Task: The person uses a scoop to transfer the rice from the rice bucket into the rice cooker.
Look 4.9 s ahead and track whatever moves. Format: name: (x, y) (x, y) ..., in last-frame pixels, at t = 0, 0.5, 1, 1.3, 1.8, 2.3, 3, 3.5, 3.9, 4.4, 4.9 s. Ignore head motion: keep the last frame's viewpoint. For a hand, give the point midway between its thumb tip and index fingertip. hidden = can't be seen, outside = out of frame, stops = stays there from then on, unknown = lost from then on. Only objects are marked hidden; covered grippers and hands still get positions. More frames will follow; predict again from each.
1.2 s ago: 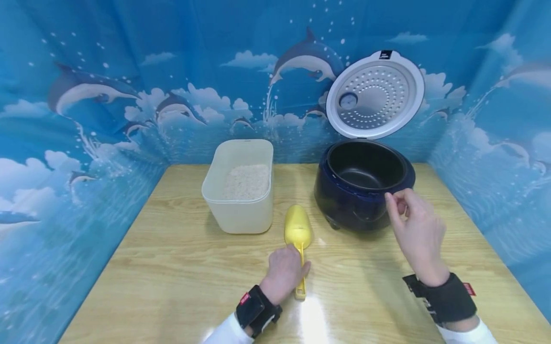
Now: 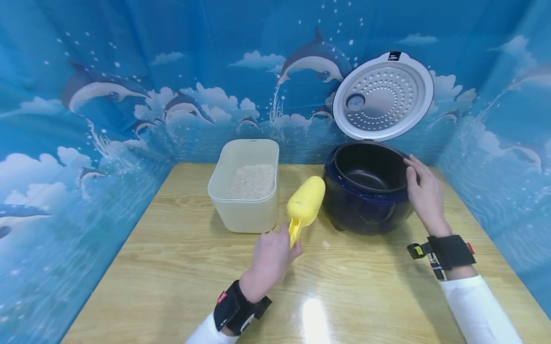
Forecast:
yellow plastic scoop: (301, 210) (298, 186) (260, 160) (236, 151) (239, 161) (236, 172) (239, 180) (247, 181) stops
left hand: (290, 240) (288, 213) (253, 185) (228, 176) (222, 176) (223, 174) (224, 176) (233, 183) (236, 186) (238, 185) (238, 181)

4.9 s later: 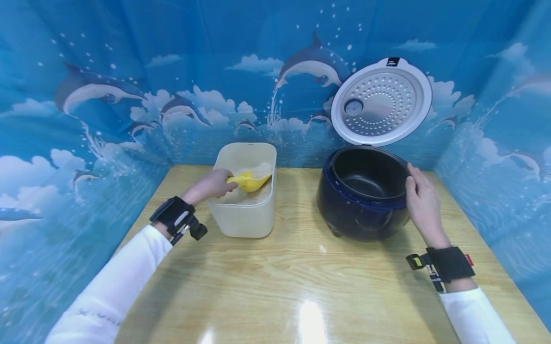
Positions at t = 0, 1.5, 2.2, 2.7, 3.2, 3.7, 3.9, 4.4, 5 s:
yellow plastic scoop: (246, 182) (236, 167) (235, 168) (262, 155) (305, 147) (327, 149) (332, 152) (347, 158) (358, 158)
left hand: (235, 184) (213, 179) (208, 180) (236, 165) (278, 153) (303, 151) (308, 152) (324, 153) (343, 154)

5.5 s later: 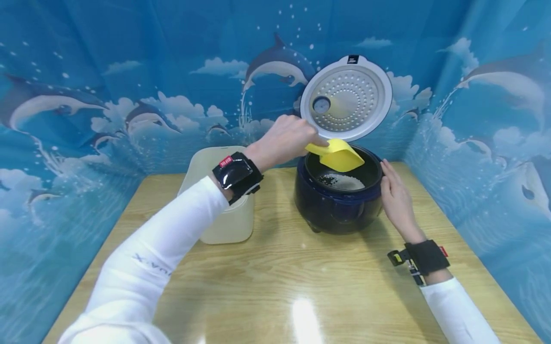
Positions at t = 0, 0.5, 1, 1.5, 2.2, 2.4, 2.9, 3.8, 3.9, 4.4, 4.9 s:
yellow plastic scoop: (331, 156) (327, 157) (319, 154) (273, 152) (203, 168) (202, 182) (201, 195) (213, 196) stops
left hand: (317, 147) (306, 153) (291, 156) (241, 161) (182, 174) (182, 184) (187, 191) (199, 198) (198, 198) (204, 199) (203, 200)

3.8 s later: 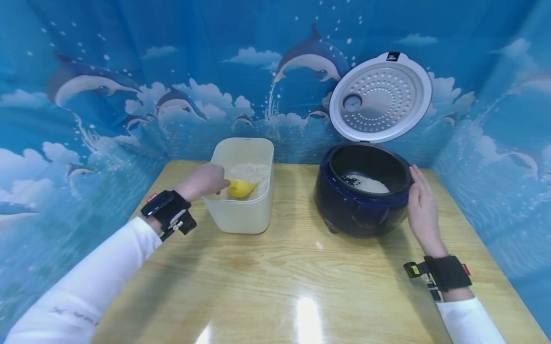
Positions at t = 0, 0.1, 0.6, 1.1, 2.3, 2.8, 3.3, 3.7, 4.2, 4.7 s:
yellow plastic scoop: (236, 187) (236, 187) (239, 186) (240, 186) (231, 167) (225, 160) (228, 154) (256, 146) (309, 141) (335, 147)
left hand: (222, 188) (222, 188) (227, 189) (226, 190) (211, 184) (204, 181) (206, 172) (227, 162) (279, 150) (306, 148)

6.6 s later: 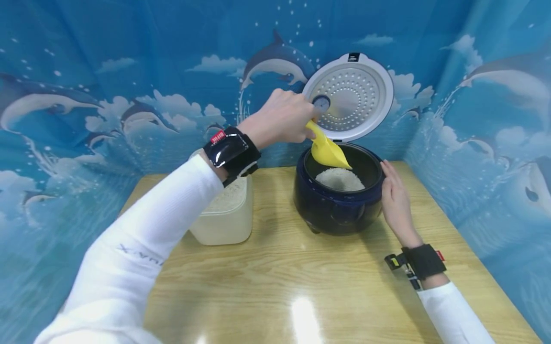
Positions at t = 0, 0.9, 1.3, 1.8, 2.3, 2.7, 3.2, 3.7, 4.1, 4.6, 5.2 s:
yellow plastic scoop: (324, 149) (263, 138) (213, 145) (194, 182) (195, 198) (200, 200) (204, 202) (206, 203) (212, 199) (213, 198) (212, 194)
left hand: (315, 130) (234, 139) (183, 149) (172, 179) (183, 187) (192, 193) (193, 199) (194, 205) (201, 203) (202, 204) (198, 203)

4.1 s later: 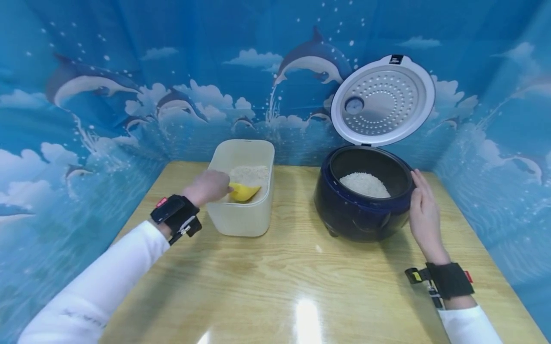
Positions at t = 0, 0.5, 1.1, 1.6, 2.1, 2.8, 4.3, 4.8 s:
yellow plastic scoop: (238, 191) (238, 190) (238, 187) (235, 180) (229, 174) (223, 163) (262, 153) (305, 146)
left hand: (227, 194) (227, 195) (224, 194) (218, 185) (206, 187) (199, 183) (231, 163) (271, 147)

